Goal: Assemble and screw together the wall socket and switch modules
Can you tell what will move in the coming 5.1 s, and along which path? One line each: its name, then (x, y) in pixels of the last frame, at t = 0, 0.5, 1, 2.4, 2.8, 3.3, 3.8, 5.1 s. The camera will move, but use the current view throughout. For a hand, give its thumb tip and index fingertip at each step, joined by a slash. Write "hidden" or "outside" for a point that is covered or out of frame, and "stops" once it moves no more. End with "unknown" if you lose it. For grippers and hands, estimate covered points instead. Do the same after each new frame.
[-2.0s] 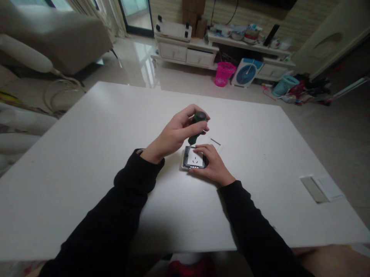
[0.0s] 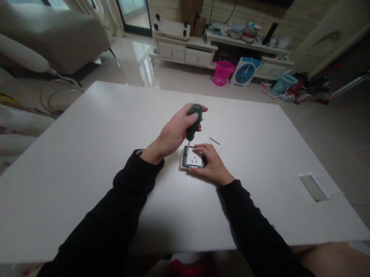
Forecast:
green-handled screwdriver: (193, 129) (193, 130) (193, 130) (191, 125) (198, 126) (194, 125) (188, 136) (191, 150)
left hand: (201, 112)/(204, 112) (201, 113)/(204, 114) (202, 117)/(205, 114) (204, 127)/(200, 121) (207, 136)/(200, 121) (205, 123)/(203, 119) (194, 146)/(188, 144) (189, 153)/(187, 153)
right hand: (188, 171)/(191, 152) (188, 171)/(191, 153) (188, 171)/(191, 152) (188, 171)/(191, 153) (189, 170)/(192, 152) (189, 171)/(192, 152) (189, 171)/(192, 152) (189, 168)/(196, 146)

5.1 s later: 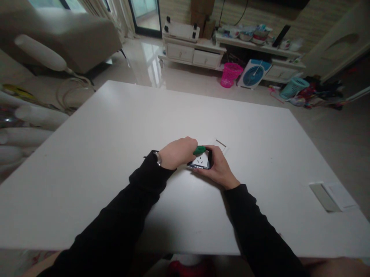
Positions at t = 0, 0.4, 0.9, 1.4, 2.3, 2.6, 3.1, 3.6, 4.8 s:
left hand: (195, 154)/(193, 153) (191, 152)/(191, 152) (195, 150)/(191, 149) (194, 153)/(189, 152) (194, 151)/(189, 149) (191, 151)/(190, 149) (190, 150)/(188, 151) (188, 151)/(187, 152) (193, 157)/(190, 157)

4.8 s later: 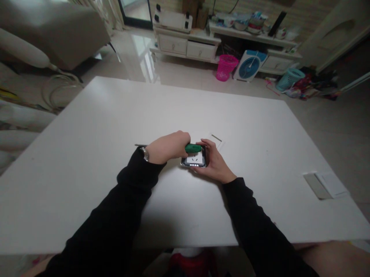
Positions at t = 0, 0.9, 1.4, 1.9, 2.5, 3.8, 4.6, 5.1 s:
green-handled screwdriver: (190, 148) (190, 148) (188, 149) (188, 148) (189, 149) (190, 145) (187, 139) (193, 145)
black-rimmed socket module: (194, 157) (194, 158) (195, 158) (194, 158) (194, 158) (198, 156) (202, 151) (220, 139)
right hand: (193, 169)/(200, 141) (193, 169)/(200, 141) (192, 170)/(199, 142) (193, 170)/(199, 143) (193, 169)/(198, 144) (194, 167)/(202, 143) (198, 162)/(213, 138) (214, 145)/(233, 135)

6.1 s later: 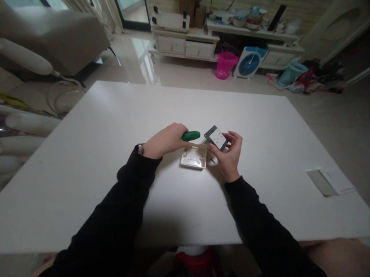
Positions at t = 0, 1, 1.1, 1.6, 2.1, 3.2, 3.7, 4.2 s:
green-handled screwdriver: (187, 136) (177, 110) (174, 107) (173, 101) (175, 98) (172, 96) (177, 98) (193, 119)
black-rimmed socket module: (216, 138) (199, 122) (196, 118) (194, 112) (196, 111) (195, 108) (197, 112) (208, 142)
left hand: (189, 142)/(184, 143) (195, 122)/(184, 118) (192, 118)/(182, 115) (188, 111)/(179, 110) (189, 110)/(180, 109) (187, 106)/(178, 106) (191, 111)/(182, 110) (199, 130)/(192, 129)
right hand: (210, 145)/(228, 133) (215, 154)/(218, 158) (214, 160)/(216, 163) (216, 158)/(217, 161) (211, 165)/(208, 165) (202, 155)/(200, 151) (205, 145)/(205, 142) (211, 147)/(218, 144)

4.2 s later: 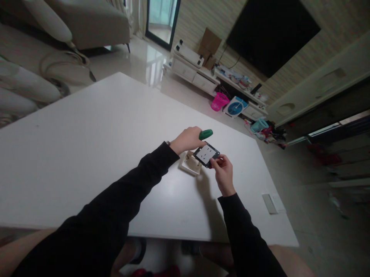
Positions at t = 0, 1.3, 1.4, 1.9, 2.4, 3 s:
green-handled screwdriver: (203, 135) (204, 119) stops
black-rimmed socket module: (206, 155) (197, 160) stops
white square cover frame: hidden (210, 155) (211, 156) (198, 156) (197, 154) (198, 152)
left hand: (205, 144)/(201, 142) (208, 121)/(205, 128) (208, 121)/(205, 128) (209, 118)/(206, 126) stops
right hand: (210, 159)/(214, 158) (204, 163)/(212, 152) (206, 162)/(214, 152) (201, 161)/(208, 152) (200, 164)/(206, 153) (200, 153)/(200, 153)

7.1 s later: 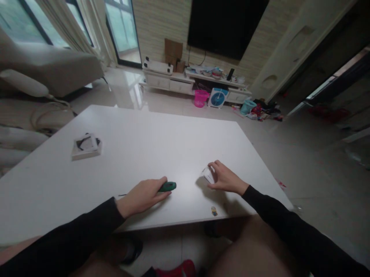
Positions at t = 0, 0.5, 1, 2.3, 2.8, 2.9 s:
green-handled screwdriver: (164, 187) (172, 197) (171, 197) (166, 183) (188, 242) (189, 237)
switch module with back box: (208, 175) (181, 210) (179, 202) (176, 193) stops
white square cover frame: (211, 174) (189, 206) (194, 195) (197, 186) (198, 183) (198, 183)
left hand: (170, 192)/(164, 190) (183, 228)/(182, 190) (181, 216)/(179, 196) (171, 202)/(168, 188) (191, 259)/(192, 240) (191, 261)/(195, 239)
right hand: (211, 185)/(208, 168) (189, 228)/(182, 195) (193, 210)/(186, 186) (197, 195)/(188, 186) (187, 250)/(175, 232) (188, 253)/(179, 243)

